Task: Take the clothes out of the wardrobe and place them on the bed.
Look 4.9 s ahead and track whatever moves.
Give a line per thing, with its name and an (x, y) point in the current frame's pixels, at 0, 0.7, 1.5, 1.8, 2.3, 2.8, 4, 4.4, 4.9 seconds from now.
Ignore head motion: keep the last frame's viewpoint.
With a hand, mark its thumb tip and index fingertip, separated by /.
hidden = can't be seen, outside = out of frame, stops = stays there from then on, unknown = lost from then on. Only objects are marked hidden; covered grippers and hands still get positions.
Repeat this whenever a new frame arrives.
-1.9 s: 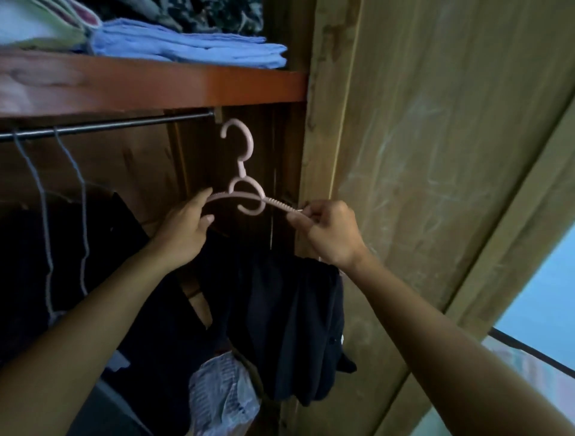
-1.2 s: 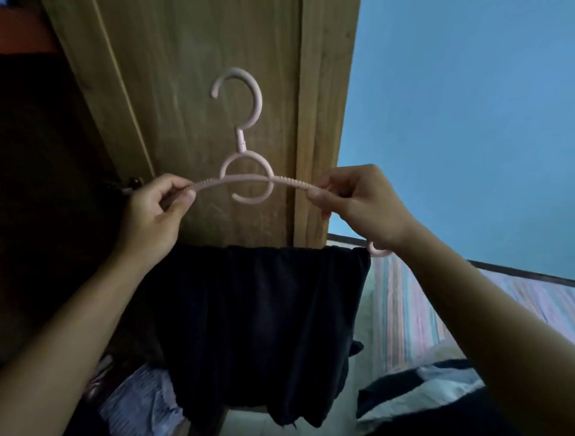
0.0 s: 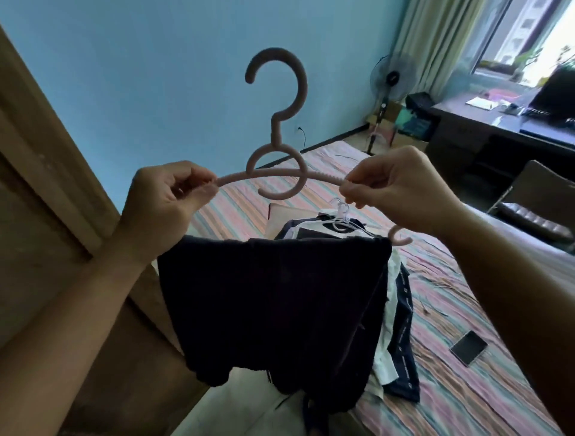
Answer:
black pants on pink plastic hanger: (279, 292) (340, 300) (337, 279) (331, 285) (328, 290) (320, 291) (320, 291) (320, 291) hidden
left hand: (219, 182)/(224, 182) (323, 219)/(326, 219) (340, 221)/(334, 205) (337, 239)/(329, 211) (336, 243)/(324, 218) (332, 242)/(319, 221) (291, 216)/(280, 205) (202, 244)/(184, 216) outside
right hand: (341, 189)/(343, 192) (400, 235)/(399, 238) (380, 215)/(378, 219) (369, 220)/(366, 222) (347, 235)/(358, 219) (347, 243)/(357, 223) (307, 207)/(304, 198) (208, 225)/(205, 206) outside

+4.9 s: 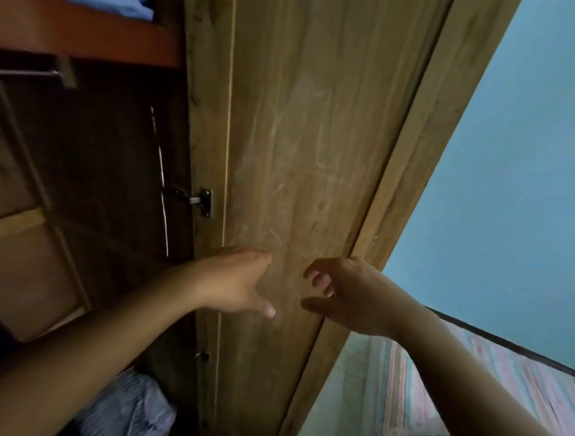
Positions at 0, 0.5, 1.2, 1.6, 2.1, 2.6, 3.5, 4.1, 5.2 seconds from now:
black pants on blue wire hanger: hidden outside outside outside outside outside (242, 380) (403, 428) outside
left hand: (282, 308)/(281, 268) (137, 336)/(106, 297) outside outside outside outside (160, 248)/(172, 250) (361, 284)/(381, 291) outside
right hand: (298, 297)/(297, 271) (174, 295)/(169, 275) outside outside outside outside/(5, 223) (296, 268)/(317, 291) (506, 339)/(502, 349) outside

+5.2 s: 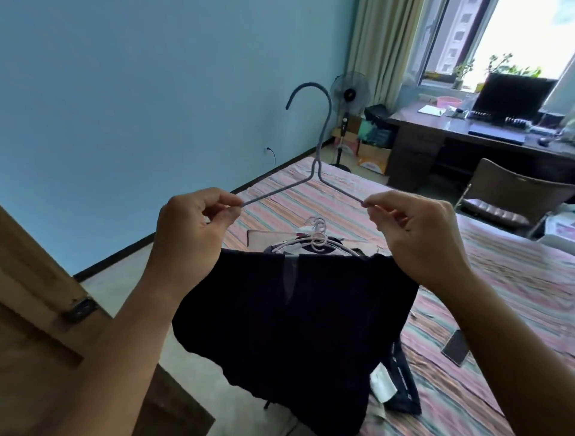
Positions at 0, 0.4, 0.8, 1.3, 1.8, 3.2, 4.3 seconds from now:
black pants on blue wire hanger: (296, 315) (332, 300) (335, 289) (330, 290) (327, 297) (307, 300) hidden
left hand: (238, 206)/(244, 203) (296, 213)/(303, 210) (312, 225)/(314, 225) (311, 239)/(310, 233) (311, 264)/(307, 243) (237, 267)/(218, 243) unknown
right hand: (371, 206)/(361, 200) (388, 215)/(381, 212) (372, 228)/(368, 229) (356, 234)/(353, 237) (349, 245)/(346, 247) (266, 251)/(256, 241) outside

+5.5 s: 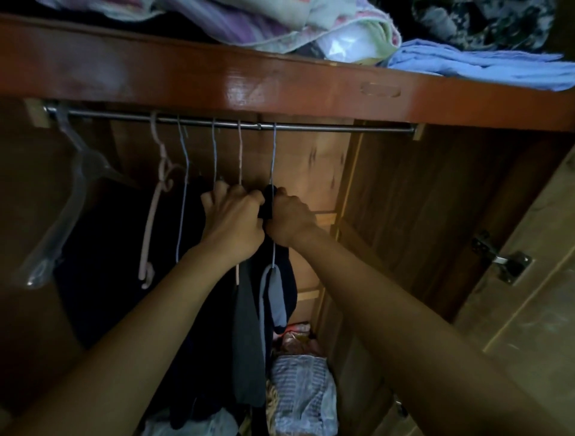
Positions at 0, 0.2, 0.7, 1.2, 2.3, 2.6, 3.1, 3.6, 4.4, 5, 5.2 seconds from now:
navy pants with pale stripe on blue wire hanger: (277, 288) (281, 284) (291, 284) (329, 291) outside outside outside hidden hidden hidden hidden
left hand: (258, 215)/(261, 200) (263, 211)/(263, 196) (270, 213)/(269, 197) (296, 219)/(288, 191) (509, 334)/(526, 352) outside outside unknown
right hand: (269, 222)/(279, 199) (272, 215)/(275, 214) (303, 190)/(297, 192) (342, 194)/(338, 204) outside outside unknown

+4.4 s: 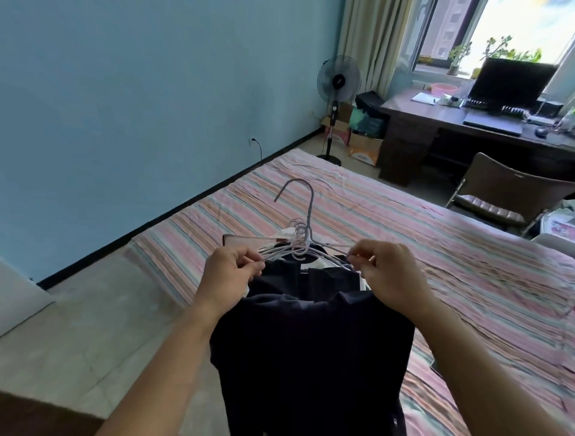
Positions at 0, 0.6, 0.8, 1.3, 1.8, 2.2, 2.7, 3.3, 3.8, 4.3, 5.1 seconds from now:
navy pants with pale stripe on blue wire hanger: (310, 355) (303, 329) (301, 327) (292, 339) stops
left hand: (261, 264)/(264, 263) (282, 242)/(285, 240) (297, 254)/(284, 231) (297, 267)/(284, 245) (294, 274)/(284, 244) (287, 270)/(278, 248) (222, 304)/(213, 269) outside unknown
right hand: (352, 259)/(347, 260) (339, 246)/(325, 242) (330, 244)/(321, 242) (308, 258)/(319, 240) (310, 265)/(318, 246) (301, 261)/(308, 256) (248, 287)/(245, 262) outside unknown

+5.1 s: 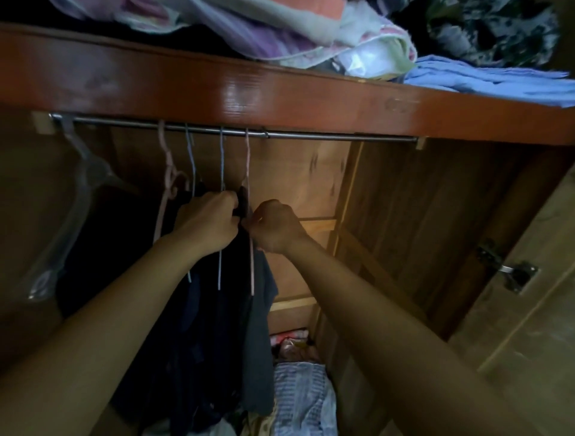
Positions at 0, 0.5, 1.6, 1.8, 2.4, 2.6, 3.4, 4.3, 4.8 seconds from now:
gray pants on pink wire hanger: (256, 310) (275, 303) (407, 389) outside outside hidden hidden hidden hidden
left hand: (237, 214)/(236, 205) (241, 200)/(240, 199) (354, 243)/(353, 227) (406, 279)/(409, 267) outside outside unknown
right hand: (242, 220)/(251, 230) (270, 209)/(272, 208) (471, 299)/(471, 317) outside unknown

